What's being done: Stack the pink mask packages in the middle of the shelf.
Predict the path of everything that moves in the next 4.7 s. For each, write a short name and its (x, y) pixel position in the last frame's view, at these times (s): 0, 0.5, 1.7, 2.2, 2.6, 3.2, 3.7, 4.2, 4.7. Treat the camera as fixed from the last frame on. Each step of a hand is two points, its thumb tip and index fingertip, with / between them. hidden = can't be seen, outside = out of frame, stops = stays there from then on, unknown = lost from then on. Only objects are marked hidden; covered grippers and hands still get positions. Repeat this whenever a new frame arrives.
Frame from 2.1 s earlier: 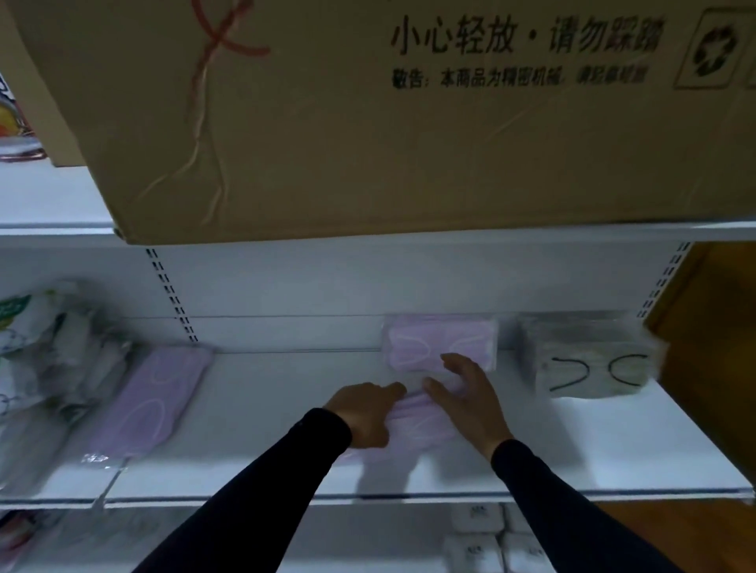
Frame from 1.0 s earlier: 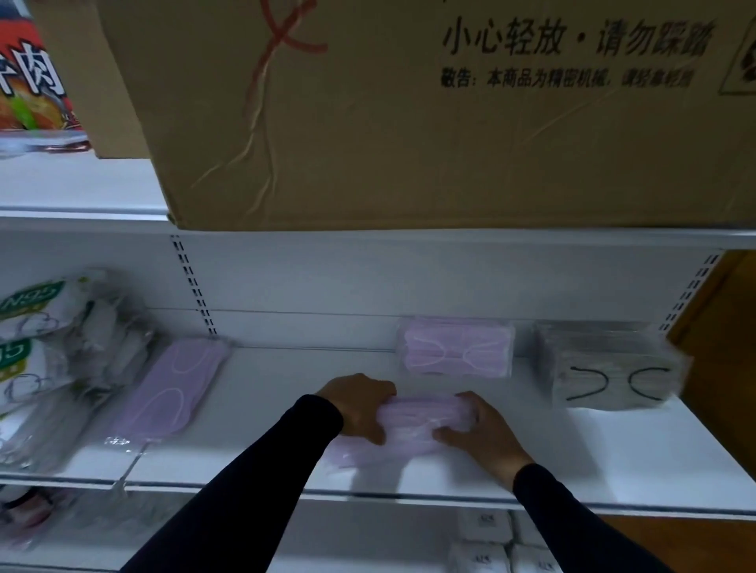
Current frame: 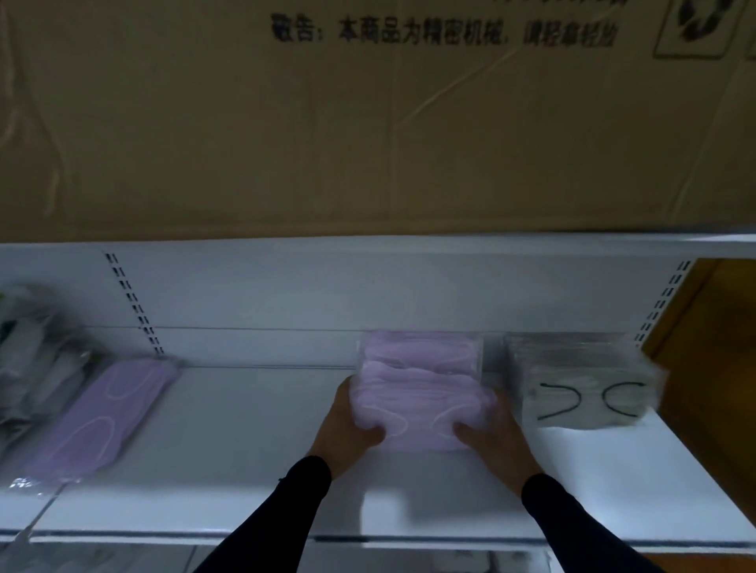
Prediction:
bundle of pink mask packages: (421, 410) (424, 390) (421, 382) (420, 383) (434, 378) stops
bundle of pink mask packages: (99, 422) (99, 422) (99, 422) (99, 422) (99, 422) (94, 414) (107, 406) (202, 425) (178, 448)
left hand: (389, 431)/(359, 377) (388, 408)/(355, 356) (389, 403)/(335, 360) (380, 406)/(336, 362) (246, 392)/(232, 360) (71, 424)/(49, 435) (101, 415)/(69, 414) (135, 441)/(159, 418) (132, 455)/(138, 403)
right hand: (455, 428)/(474, 392) (460, 407)/(475, 365) (456, 401)/(487, 368) (455, 398)/(496, 360) (333, 389)/(333, 395) (94, 451)/(115, 413) (92, 466)/(112, 443) (263, 368)/(263, 359) (228, 397)/(241, 403)

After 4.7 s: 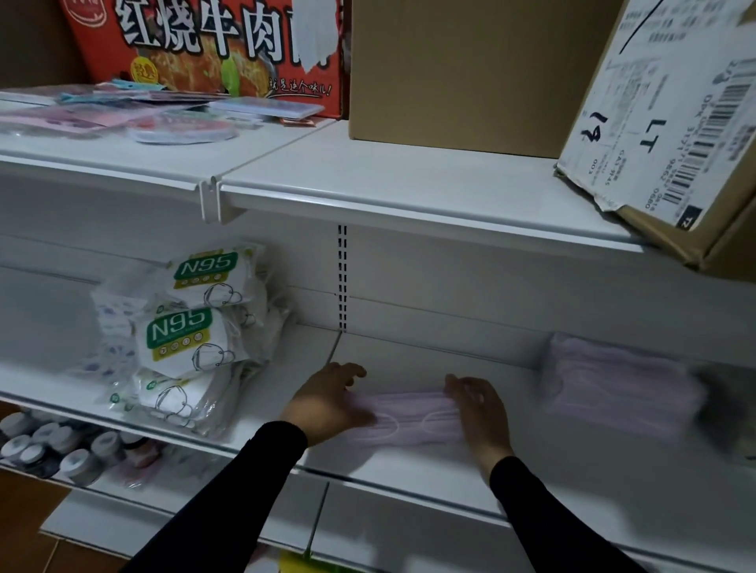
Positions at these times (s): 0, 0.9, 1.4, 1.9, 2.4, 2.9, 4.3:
bundle of pink mask packages: (404, 418) (419, 413) (548, 442) (580, 415) (567, 409) (563, 404) (561, 410)
left hand: (379, 418)/(369, 370) (378, 427)/(370, 400) (544, 447)/(522, 419) (585, 427)/(561, 409) (583, 423)/(530, 383) (574, 428)/(543, 389) (580, 431)/(535, 388)
right hand: (447, 380)/(453, 386) (467, 431)/(483, 410) (620, 478)/(639, 446) (684, 455)/(695, 432) (676, 450)/(698, 440) (670, 449)/(690, 434) (685, 451)/(701, 434)

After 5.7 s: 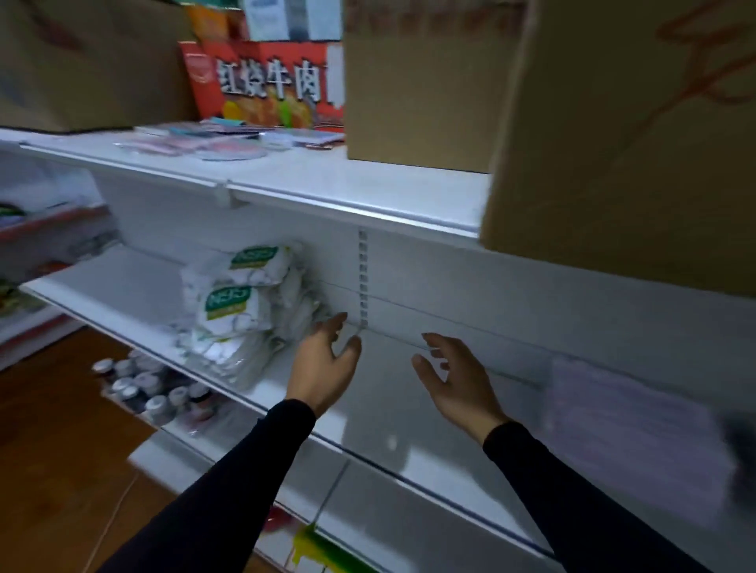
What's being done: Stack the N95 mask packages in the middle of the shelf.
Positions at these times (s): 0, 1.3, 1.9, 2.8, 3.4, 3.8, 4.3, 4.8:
bunch of N95 mask packages: (257, 263) (223, 256) (215, 279) (441, 352) (440, 354) (423, 350) stops
bunch of N95 mask packages: (227, 348) (227, 348) (227, 348) (227, 348) (227, 348) (227, 348) (222, 332) (215, 333)
left hand: (356, 335)/(344, 313) (185, 277)/(184, 291) (210, 270)/(207, 262) (434, 347)/(421, 318) (425, 361)/(406, 318) (365, 330)/(361, 301) (201, 307)/(192, 301) (202, 319)/(187, 320)
right hand: (415, 357)/(421, 333) (258, 269)/(258, 279) (248, 293)/(261, 293) (451, 366)/(454, 348) (454, 357)/(480, 340) (430, 321)/(442, 313) (237, 319)/(252, 324) (232, 287)/(261, 301)

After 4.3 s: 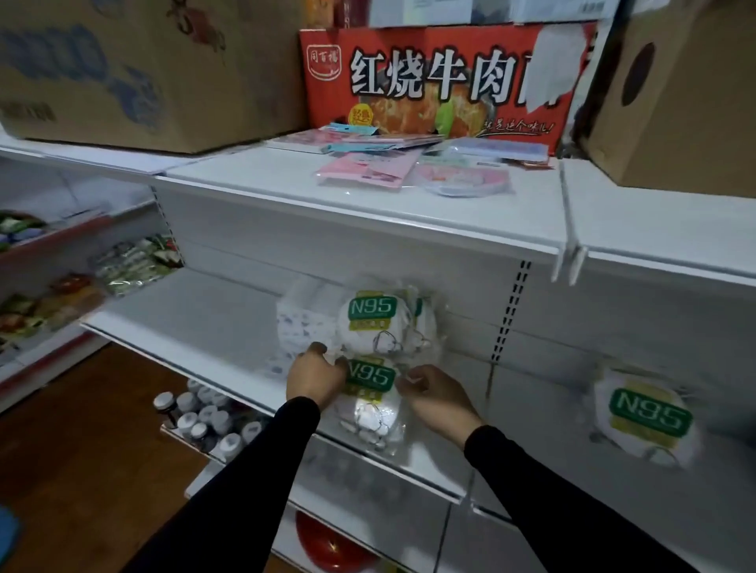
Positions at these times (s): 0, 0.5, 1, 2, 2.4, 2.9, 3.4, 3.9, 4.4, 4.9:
bunch of N95 mask packages: (371, 388) (361, 389) (315, 310) (648, 457) (658, 448) (659, 449) (654, 451) stops
bunch of N95 mask packages: hidden hidden (367, 396) (367, 396) (367, 396) (367, 396) (367, 396) (370, 396) (327, 341) (378, 323)
left hand: (344, 358)/(324, 348) (344, 372)/(329, 375) (287, 309)/(299, 307) (627, 462)/(616, 418) (669, 472)/(616, 406) (657, 475)/(605, 403) (533, 376)/(538, 360) (355, 377)/(337, 372) (314, 336)/(329, 337) (362, 317)/(375, 318)
right hand: (399, 376)/(407, 378) (375, 331)/(407, 346) (387, 319)/(408, 322) (667, 481)/(693, 446) (664, 476)/(689, 430) (663, 477)/(696, 430) (667, 375)/(665, 370) (391, 398)/(399, 406) (418, 316)/(431, 327) (422, 330)/(420, 332)

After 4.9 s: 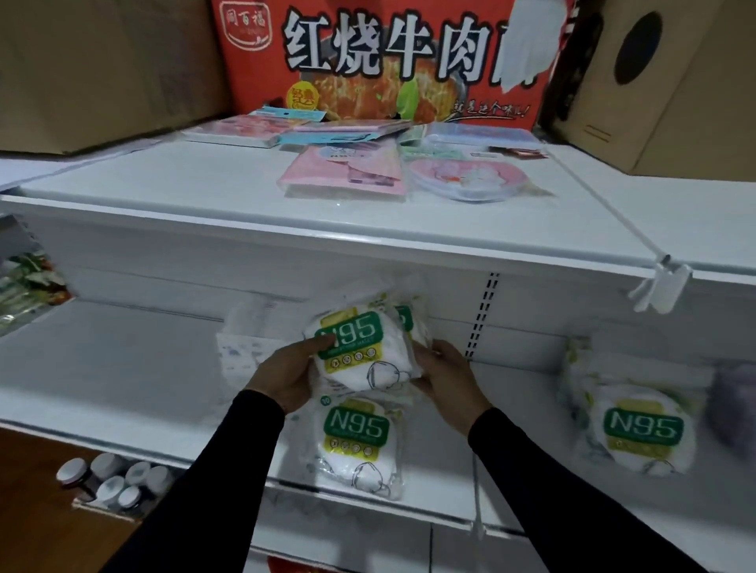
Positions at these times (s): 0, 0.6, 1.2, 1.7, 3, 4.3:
bunch of N95 mask packages: (357, 345) (497, 387) (511, 374) (518, 372) (516, 382) hidden
bunch of N95 mask packages: (357, 437) (357, 437) (357, 437) (357, 437) (303, 372) (514, 415)
left hand: (337, 341)/(350, 338) (481, 381)/(475, 360) (503, 383)/(489, 351) (510, 392)/(462, 345) (290, 361)/(300, 363) (496, 413)/(485, 382)
right hand: (408, 345)/(405, 347) (524, 398)/(518, 375) (533, 381)/(556, 350) (533, 388)/(577, 364) (409, 363)/(412, 392) (535, 430)/(549, 422)

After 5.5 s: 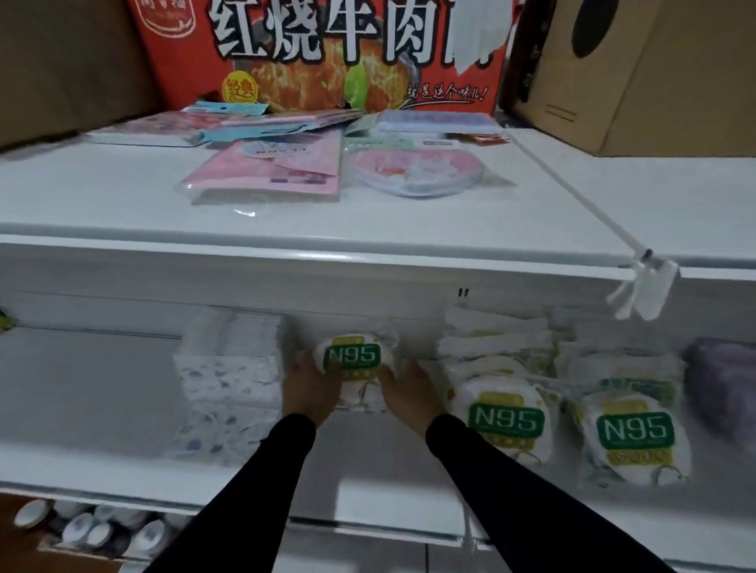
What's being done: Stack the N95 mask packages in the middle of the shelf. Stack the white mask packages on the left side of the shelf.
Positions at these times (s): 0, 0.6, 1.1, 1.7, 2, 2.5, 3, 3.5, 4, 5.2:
bunch of N95 mask packages: (635, 434) (635, 434) (635, 434) (635, 434) (635, 434) (631, 430) (629, 416) (621, 414) (712, 444) hidden
bunch of N95 mask packages: (353, 363) (344, 357) (485, 416) (516, 466) (520, 472) stops
left hand: (336, 358)/(315, 353) (323, 359)/(302, 339) (464, 418)/(446, 389) (497, 476)/(470, 438) (479, 409)/(442, 363) (672, 485)/(614, 451) (633, 437)/(579, 399) (619, 438)/(559, 409) (649, 377)/(628, 348) (147, 407)/(146, 391)
right hand: (379, 364)/(397, 357) (362, 376)/(379, 358) (511, 443)/(536, 405) (542, 482)/(555, 443) (570, 469)/(571, 446) (663, 458)/(697, 422) (658, 445)/(665, 433) (647, 442)/(660, 424) (695, 379)/(707, 366) (263, 404)/(277, 413)

